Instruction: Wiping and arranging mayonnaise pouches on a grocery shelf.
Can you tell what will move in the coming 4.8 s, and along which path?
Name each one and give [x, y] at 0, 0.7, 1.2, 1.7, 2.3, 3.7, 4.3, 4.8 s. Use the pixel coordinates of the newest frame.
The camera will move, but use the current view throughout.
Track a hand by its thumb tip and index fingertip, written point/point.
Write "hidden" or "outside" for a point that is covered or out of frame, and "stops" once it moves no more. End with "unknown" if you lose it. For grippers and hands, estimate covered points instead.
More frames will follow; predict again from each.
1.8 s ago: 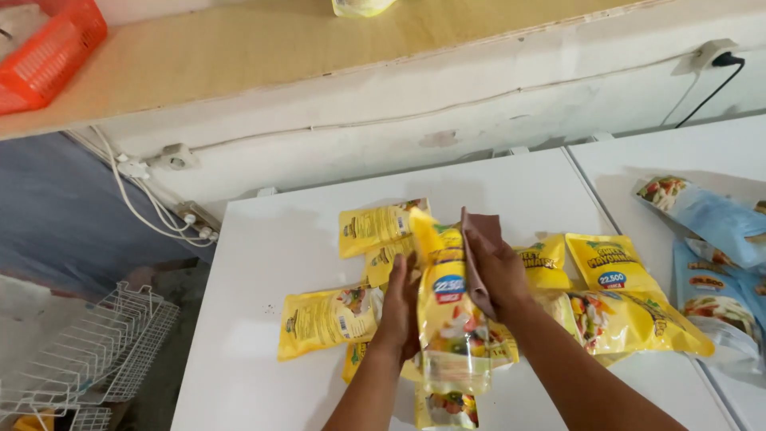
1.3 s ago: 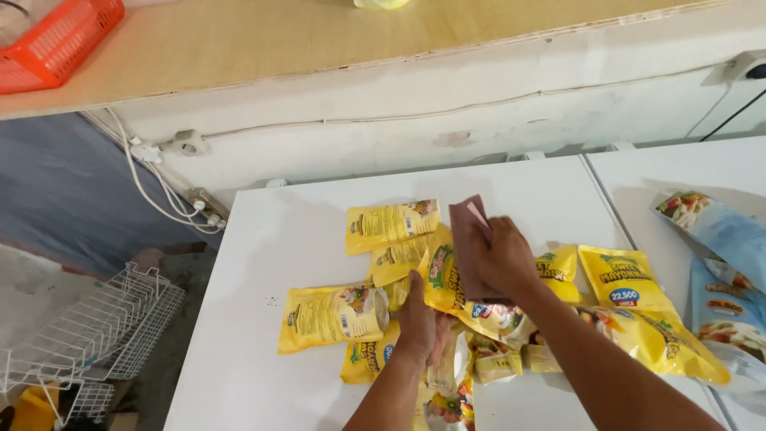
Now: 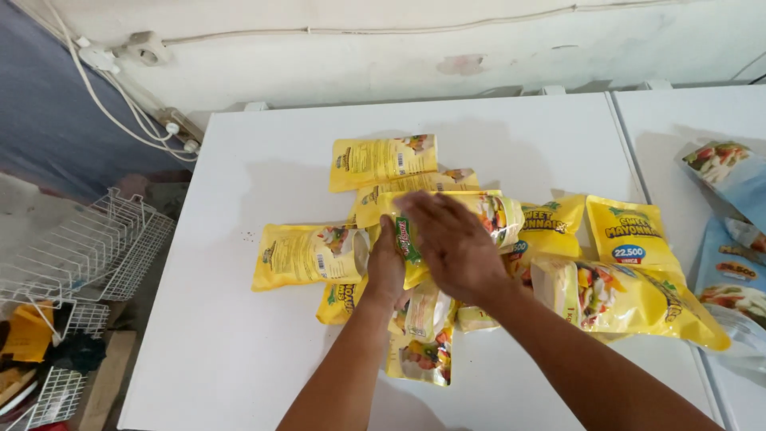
yellow sweet mayonnaise pouch: [461, 230] [438, 215] [443, 221] [441, 219] [418, 201] [445, 288] [451, 281] [451, 281]
mauve wiping cloth: [429, 221] [406, 234] [458, 199] [495, 207] [474, 201] [472, 202] [448, 202] [492, 206]
left hand: [382, 216]/[408, 211] [378, 227]/[405, 219] [387, 209]/[409, 203] [382, 199]/[407, 193] [369, 187]/[403, 181] [464, 212]/[459, 212] [433, 200]/[436, 202] [488, 197]/[497, 178]
right hand: [427, 238]/[406, 198] [416, 240]/[405, 207] [446, 209]/[432, 178] [518, 189]/[519, 175] [478, 201]/[481, 178] [500, 191]/[468, 186] [474, 207]/[481, 184] [515, 159]/[460, 178]

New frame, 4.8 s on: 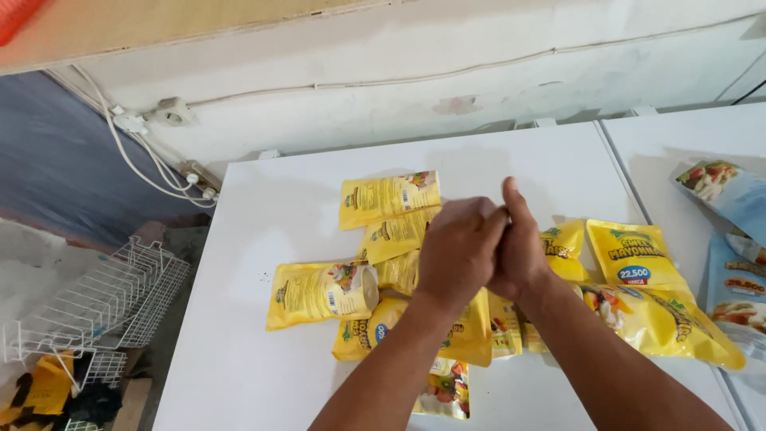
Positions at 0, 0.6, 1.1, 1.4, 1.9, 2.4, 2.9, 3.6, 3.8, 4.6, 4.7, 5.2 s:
yellow sweet mayonnaise pouch: [464, 314] [464, 314] [454, 302] [462, 290] [491, 266] [416, 258] [427, 240] [428, 243] [401, 255] [406, 248] [412, 229] [401, 231]
mauve wiping cloth: [493, 233] [506, 193] [449, 256] [468, 241] [513, 213] [428, 225] [411, 264] [417, 259] [462, 200] [487, 229] [494, 232] [425, 237]
left hand: [488, 226]/[495, 208] [460, 226]/[463, 224] [441, 262]/[427, 282] [458, 266]/[463, 266] [472, 234]/[468, 205] [424, 217]/[427, 198] [394, 252]/[406, 234] [358, 281]/[384, 265] [352, 283]/[381, 268] [365, 220]/[406, 208] [362, 216]/[406, 204] [375, 215]/[419, 197]
right hand: [511, 189]/[462, 210] [543, 181]/[520, 165] [473, 279]/[449, 226] [478, 243]/[479, 215] [510, 222]/[502, 196] [437, 245]/[439, 193] [388, 286]/[382, 233] [388, 289]/[377, 242] [463, 204]/[478, 164] [474, 214]/[468, 221] [480, 208]/[476, 224] [406, 269]/[410, 216]

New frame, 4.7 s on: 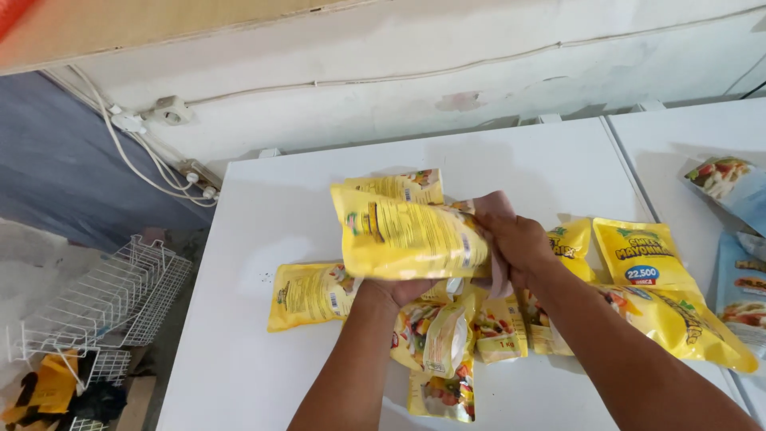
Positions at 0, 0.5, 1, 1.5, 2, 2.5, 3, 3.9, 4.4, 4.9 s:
yellow sweet mayonnaise pouch: [413, 239] [399, 243] [416, 259] [403, 252] [401, 231] [467, 239] [406, 221] [435, 224] [414, 226] [401, 220]
mauve wiping cloth: [497, 237] [426, 247] [449, 248] [435, 232] [442, 220] [468, 209] [494, 198] [432, 200] [468, 213] [466, 260]
left hand: [361, 222]/[406, 209] [374, 221]/[419, 202] [401, 232]/[415, 207] [389, 225]/[409, 208] [395, 211]/[419, 196] [460, 224]/[473, 234] [361, 198]/[408, 192] [386, 200]/[424, 178] [388, 212]/[418, 197] [377, 207]/[406, 188]
right hand: [482, 212]/[478, 228] [407, 281]/[411, 225] [398, 268]/[423, 207] [426, 244]/[433, 198] [433, 231]/[444, 189] [479, 249]/[456, 265] [471, 209]/[495, 180] [414, 236]/[399, 189] [473, 185]/[454, 188] [468, 232]/[440, 201]

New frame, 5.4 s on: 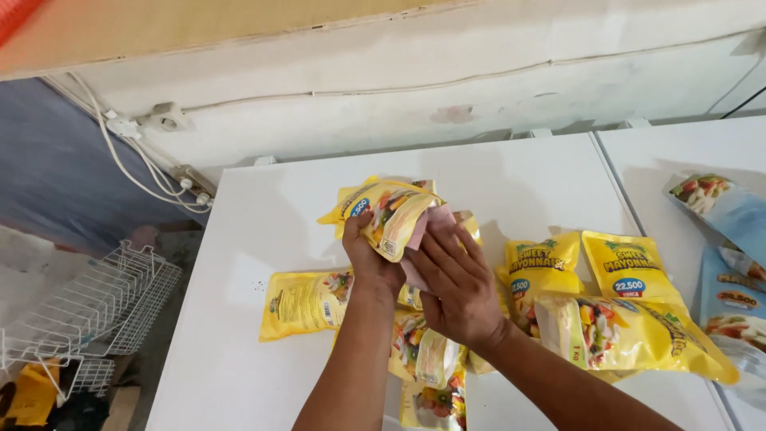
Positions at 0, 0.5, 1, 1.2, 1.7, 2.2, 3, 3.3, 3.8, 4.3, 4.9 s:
yellow sweet mayonnaise pouch: [385, 215] [381, 226] [399, 228] [412, 234] [399, 226] [391, 222] [379, 219] [388, 203] [382, 203] [383, 202] [387, 207]
mauve wiping cloth: [431, 245] [459, 284] [477, 284] [502, 297] [535, 277] [520, 306] [439, 337] [460, 313] [471, 304] [463, 341] [462, 340]
left hand: [369, 214]/[392, 194] [362, 223]/[379, 199] [382, 218]/[410, 201] [393, 224]/[421, 214] [337, 235]/[388, 200] [373, 223]/[405, 200] [365, 231]/[388, 200] [361, 220]/[393, 194] [361, 203]/[384, 188] [364, 200]/[381, 189] [334, 205]/[378, 185]
right hand: [428, 275]/[419, 242] [470, 270]/[444, 262] [450, 249]/[457, 242] [455, 241]/[464, 249] [445, 249]/[460, 257] [438, 293]/[426, 253] [454, 240]/[429, 252] [455, 240]/[463, 251] [472, 215]/[455, 219] [430, 273]/[432, 272] [435, 263]/[439, 291]

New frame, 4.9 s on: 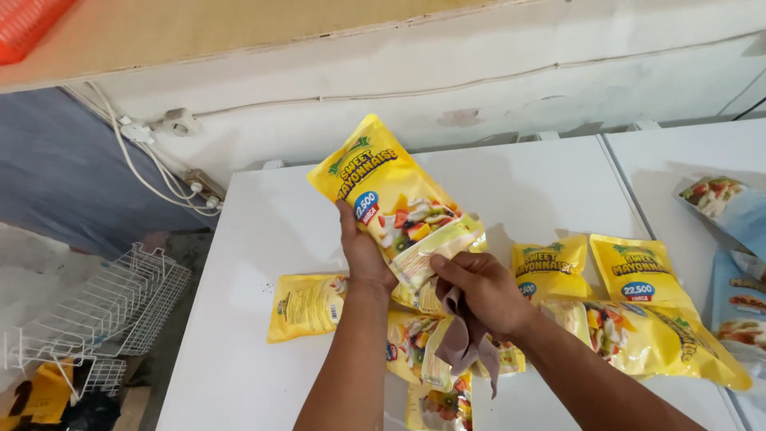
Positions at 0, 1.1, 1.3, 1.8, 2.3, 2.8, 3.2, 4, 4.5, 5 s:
yellow sweet mayonnaise pouch: [393, 204] [389, 209] [393, 212] [385, 206] [386, 217] [401, 211] [420, 225] [460, 241] [460, 234] [478, 131]
mauve wiping cloth: [467, 335] hidden hidden [463, 331] [471, 288] [468, 310] [533, 208] [517, 232] [510, 277] [578, 119]
left hand: [340, 201]/[383, 181] [356, 197]/[384, 184] [360, 198]/[385, 185] [358, 202]/[379, 187] [350, 203]/[381, 186] [375, 198]/[395, 186] [373, 201]/[421, 194] [411, 210]/[462, 207] [447, 205]/[458, 201] [430, 82]/[465, 71]
right hand: [439, 259]/[444, 287] [436, 283]/[422, 255] [434, 295]/[422, 264] [466, 239]/[465, 253] [485, 285]/[464, 263] [461, 258]/[452, 240] [543, 218]/[531, 209] [491, 226]/[460, 236] [485, 227]/[464, 231] [501, 127]/[497, 129]

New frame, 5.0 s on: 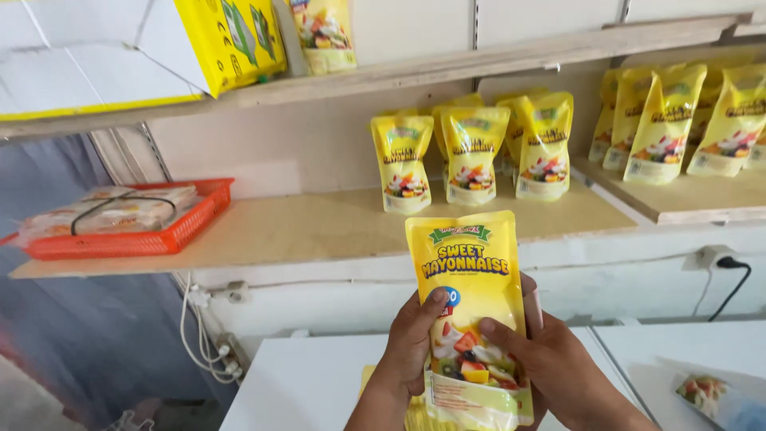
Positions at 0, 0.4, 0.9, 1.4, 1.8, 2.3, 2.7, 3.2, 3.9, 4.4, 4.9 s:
yellow sweet mayonnaise pouch: [470, 321] [439, 205] [370, 2] outside outside outside outside outside [309, 1] outside outside
mauve wiping cloth: [531, 317] [502, 241] [433, 20] outside outside [446, 47] [448, 51] [444, 51] [435, 50] [410, 54] [349, 62]
left hand: [439, 291]/[460, 284] [405, 168]/[432, 168] outside outside outside [338, 71]/outside [329, 72]/outside [324, 73]/[253, 2] [333, 77]/[312, 56] outside outside
right hand: [483, 319]/[484, 320] [454, 207]/[456, 201] outside/[389, 15] outside outside [371, 68]/[366, 60] [370, 75]/[363, 73] [371, 77]/[361, 77] [365, 64]/[370, 68] [326, 52]/[349, 69] [251, 97]/[263, 97]

